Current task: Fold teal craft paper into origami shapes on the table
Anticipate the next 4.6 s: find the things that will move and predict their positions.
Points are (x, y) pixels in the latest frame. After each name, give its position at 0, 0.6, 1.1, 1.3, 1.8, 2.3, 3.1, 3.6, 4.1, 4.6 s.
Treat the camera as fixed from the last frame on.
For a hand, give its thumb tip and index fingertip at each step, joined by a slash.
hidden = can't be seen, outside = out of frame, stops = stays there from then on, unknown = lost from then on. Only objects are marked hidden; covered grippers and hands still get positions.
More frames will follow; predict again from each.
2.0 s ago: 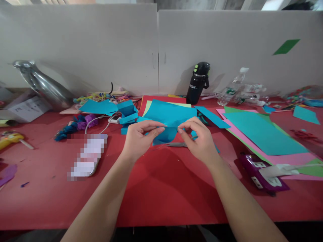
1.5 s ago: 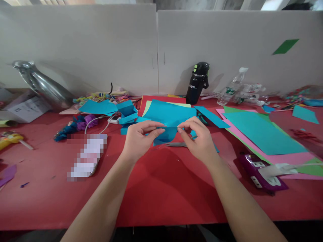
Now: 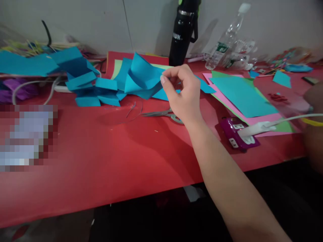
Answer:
folded teal paper: (143, 78) (141, 87) (133, 88) (134, 84) (131, 87) (130, 99) (126, 109) (126, 109) (127, 108) (131, 92)
right hand: (162, 76)/(161, 80) (157, 82)/(158, 88) (151, 83)/(151, 89) (155, 83)/(155, 89) (153, 88)/(150, 92) (147, 92)/(144, 90) (143, 96)/(143, 101) (144, 97)/(139, 99) (143, 97)/(139, 100) (144, 98)/(139, 96)

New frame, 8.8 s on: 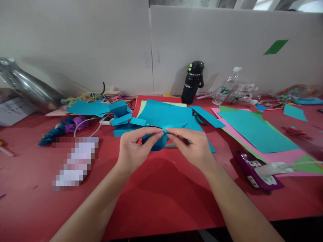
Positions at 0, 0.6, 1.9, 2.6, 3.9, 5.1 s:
folded teal paper: (162, 138) (162, 137) (161, 131) (163, 124) (153, 143) (151, 144)
left hand: (160, 134)/(162, 132) (161, 135)/(164, 134) (159, 132)/(158, 130) (147, 121)/(149, 119) (155, 133)/(154, 121) (154, 131)/(151, 131)
right hand: (170, 138)/(164, 131) (170, 136)/(168, 135) (178, 125)/(178, 130) (183, 121)/(182, 125) (167, 137)/(166, 141) (165, 139)/(164, 139)

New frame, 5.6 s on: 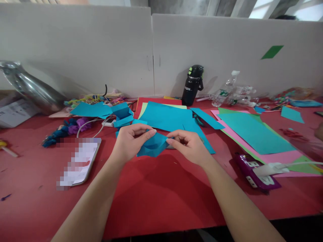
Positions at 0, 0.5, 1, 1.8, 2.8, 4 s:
folded teal paper: (153, 145) (155, 146) (154, 147) (155, 146) (158, 143) (165, 130)
left hand: (157, 132)/(154, 133) (158, 133)/(156, 132) (158, 132)/(155, 133) (157, 132)/(155, 132) (156, 128)/(156, 124) (154, 127)/(150, 123)
right hand: (167, 140)/(166, 140) (169, 137)/(168, 140) (168, 137)/(167, 140) (171, 137)/(167, 138) (172, 134)/(172, 139) (182, 124)/(180, 129)

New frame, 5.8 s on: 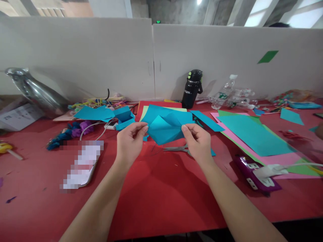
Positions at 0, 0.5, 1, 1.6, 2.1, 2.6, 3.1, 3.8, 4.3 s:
folded teal paper: (165, 130) (163, 133) (159, 135) (164, 132) (165, 133) (159, 138) (159, 136) (165, 133) (171, 140)
left hand: (148, 126)/(147, 124) (160, 135)/(159, 130) (161, 136)/(156, 132) (155, 130)/(150, 128) (160, 136)/(156, 131) (165, 141)/(156, 128) (161, 135)/(156, 131) (156, 131)/(151, 126) (159, 138)/(162, 135)
right hand: (183, 127)/(181, 131) (180, 129)/(178, 133) (175, 132)/(174, 137) (182, 127)/(180, 132) (182, 128)/(181, 133) (174, 134)/(175, 140) (175, 133)/(175, 139) (181, 129)/(181, 135) (169, 147)/(178, 116)

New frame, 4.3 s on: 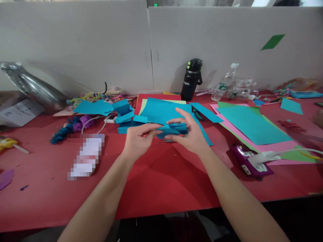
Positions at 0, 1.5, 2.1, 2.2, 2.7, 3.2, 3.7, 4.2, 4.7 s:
folded teal paper: (169, 130) (167, 129) (166, 132) (165, 132) (162, 148) (162, 144) (162, 136) (162, 128) (162, 127)
left hand: (157, 129)/(160, 126) (158, 129)/(155, 125) (160, 131)/(156, 129) (158, 130)/(154, 128) (163, 133)/(162, 132) (160, 131)/(159, 131) (160, 132)/(157, 119) (157, 127)/(152, 123) (151, 125)/(147, 122)
right hand: (167, 137)/(176, 107) (168, 136)/(171, 116) (171, 131)/(174, 123) (172, 131)/(174, 123) (168, 140)/(165, 133) (168, 136)/(170, 137) (171, 130)/(176, 136) (173, 124)/(177, 132) (173, 124)/(178, 132)

